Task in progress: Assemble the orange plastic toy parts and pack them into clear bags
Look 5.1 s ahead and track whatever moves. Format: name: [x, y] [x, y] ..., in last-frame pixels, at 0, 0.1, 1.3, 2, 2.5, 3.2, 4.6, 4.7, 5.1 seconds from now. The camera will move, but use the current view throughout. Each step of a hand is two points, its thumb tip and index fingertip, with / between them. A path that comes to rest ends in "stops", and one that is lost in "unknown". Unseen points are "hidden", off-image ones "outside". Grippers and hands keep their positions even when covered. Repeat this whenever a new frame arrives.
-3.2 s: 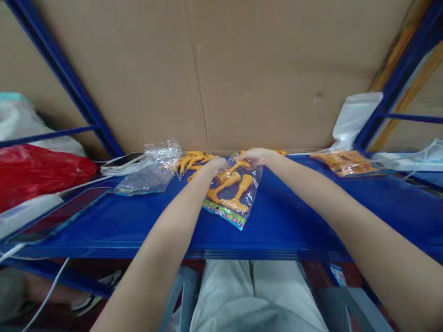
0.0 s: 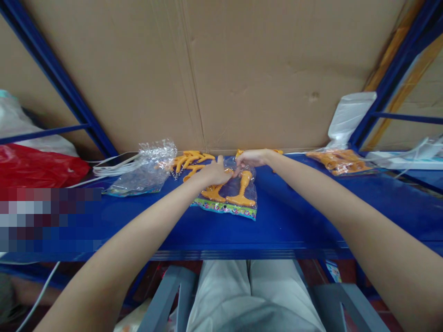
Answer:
orange T-shaped plastic toy: hidden hidden [294, 177] [296, 179] [277, 169] [245, 141] [237, 173] [237, 176] [234, 183]
left hand: [236, 173]/[222, 158] [237, 173]/[223, 158] [243, 158]/[241, 160] [241, 157]/[240, 160] [240, 154]/[240, 156] stops
right hand: [238, 167]/[242, 165] [238, 167]/[242, 166] [261, 146]/[260, 146] [278, 176]/[282, 170] [273, 160]/[283, 161] [247, 131]/[249, 137] [241, 162]/[235, 162] [241, 162]/[234, 165] [237, 168]/[233, 171]

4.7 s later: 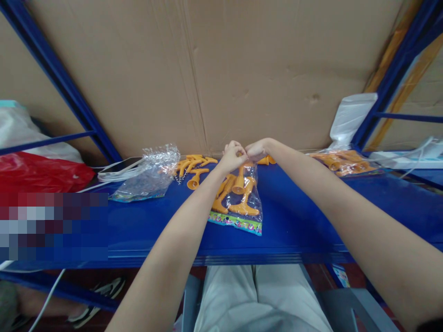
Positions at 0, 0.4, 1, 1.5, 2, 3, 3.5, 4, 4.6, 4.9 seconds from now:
orange T-shaped plastic toy: [240, 179] [237, 186] [230, 192] [230, 190] [232, 185] [233, 187] [234, 186] [234, 186] [235, 190] [235, 190]
orange T-shaped plastic toy: [315, 184] [315, 184] [315, 184] [315, 184] [315, 184] [299, 165] [256, 141] [245, 159] [237, 174] [236, 175]
left hand: [245, 156]/[245, 158] [244, 156]/[244, 159] [243, 156]/[243, 159] [238, 154]/[238, 157] [233, 154]/[235, 155] [241, 155]/[240, 156] [245, 153]/[243, 154] stops
right hand: [244, 165]/[237, 167] [240, 171]/[236, 174] [239, 169]/[237, 174] [237, 154]/[237, 165] [289, 163]/[294, 159] [297, 148]/[305, 152] [263, 123]/[264, 128] [242, 146]/[240, 148] [241, 159]/[234, 157] [235, 159]/[232, 160]

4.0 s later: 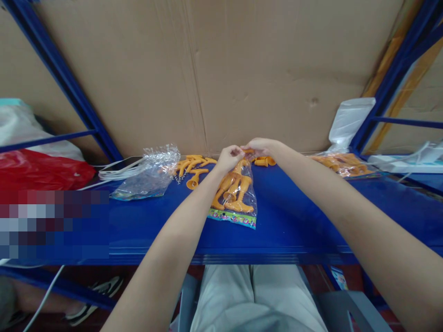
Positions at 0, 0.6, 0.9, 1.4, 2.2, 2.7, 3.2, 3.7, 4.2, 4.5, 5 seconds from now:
clear bag with colorful header: [235, 195] [236, 197] [235, 197] [237, 199] [232, 205] [238, 206] [239, 208] [247, 196] [247, 189] stops
orange T-shaped plastic toy: [233, 187] [233, 191] [234, 191] [237, 194] [239, 199] [240, 199] [240, 199] hidden hidden hidden hidden
orange T-shaped plastic toy: [244, 160] [236, 174] [235, 175] [232, 184] [222, 192] [234, 187] [237, 184] hidden hidden hidden hidden
left hand: [244, 153]/[242, 155] [246, 154]/[245, 155] [247, 154]/[245, 155] [249, 156]/[247, 157] [238, 160]/[238, 157] [228, 175]/[231, 172] [229, 183]/[235, 181] [243, 180]/[239, 175] [253, 201]/[241, 175] [254, 203]/[244, 178] [250, 206]/[241, 180]
right hand: [241, 148]/[240, 150] [240, 160]/[233, 158] [234, 160]/[231, 161] [237, 171]/[235, 174] [239, 171]/[237, 172] [245, 176]/[245, 175] [237, 173]/[236, 170] [238, 168]/[237, 166] [239, 166]/[239, 164] [236, 165]/[236, 165] [235, 166]/[240, 167]

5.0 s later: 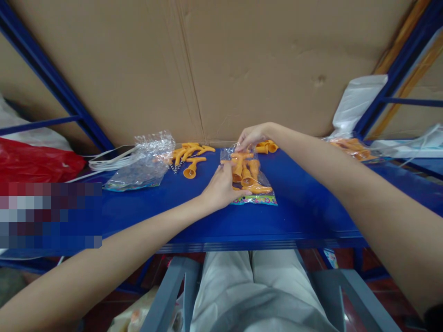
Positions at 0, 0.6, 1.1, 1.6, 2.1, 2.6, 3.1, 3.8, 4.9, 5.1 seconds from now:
left hand: [250, 193]/[240, 167] [252, 190]/[243, 177] [256, 185]/[257, 170] [254, 174]/[259, 170] [230, 146]/[225, 144] [225, 151]/[226, 153] [223, 152]/[225, 152] [221, 147]/[222, 147] [222, 151]/[225, 152] [230, 153]/[225, 157]
right hand: [234, 153]/[239, 153] [238, 152]/[241, 153] [238, 152]/[242, 154] [241, 138]/[243, 142] [259, 143]/[262, 147] [260, 149]/[258, 150] [263, 152]/[263, 150] [260, 150]/[262, 149] [262, 151]/[265, 149] [262, 148]/[262, 153]

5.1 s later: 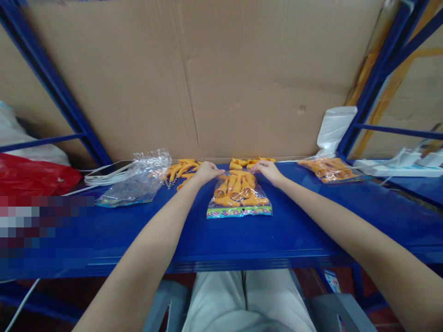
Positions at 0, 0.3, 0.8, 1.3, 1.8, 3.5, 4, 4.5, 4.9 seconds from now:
left hand: [224, 171]/[219, 174] [225, 178]/[221, 175] [241, 176]/[248, 173] [241, 179]/[245, 173] [241, 178]/[241, 170] unknown
right hand: [253, 166]/[254, 170] [248, 170]/[254, 174] [247, 176]/[238, 177] [242, 180]/[236, 173] [242, 178]/[237, 170] [255, 175]/[253, 175] [256, 177]/[250, 179] [262, 176]/[260, 181] [258, 170]/[258, 175]

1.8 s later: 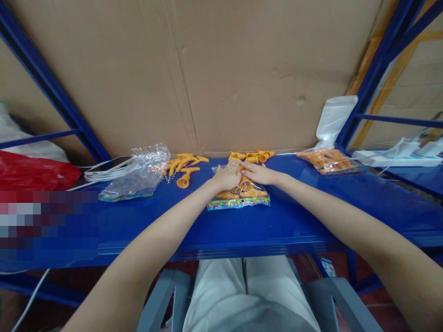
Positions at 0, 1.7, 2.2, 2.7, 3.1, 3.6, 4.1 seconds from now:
right hand: [240, 171]/[235, 164] [254, 168]/[251, 168] [254, 170]/[249, 172] [261, 168]/[259, 174] [256, 163]/[256, 168] stops

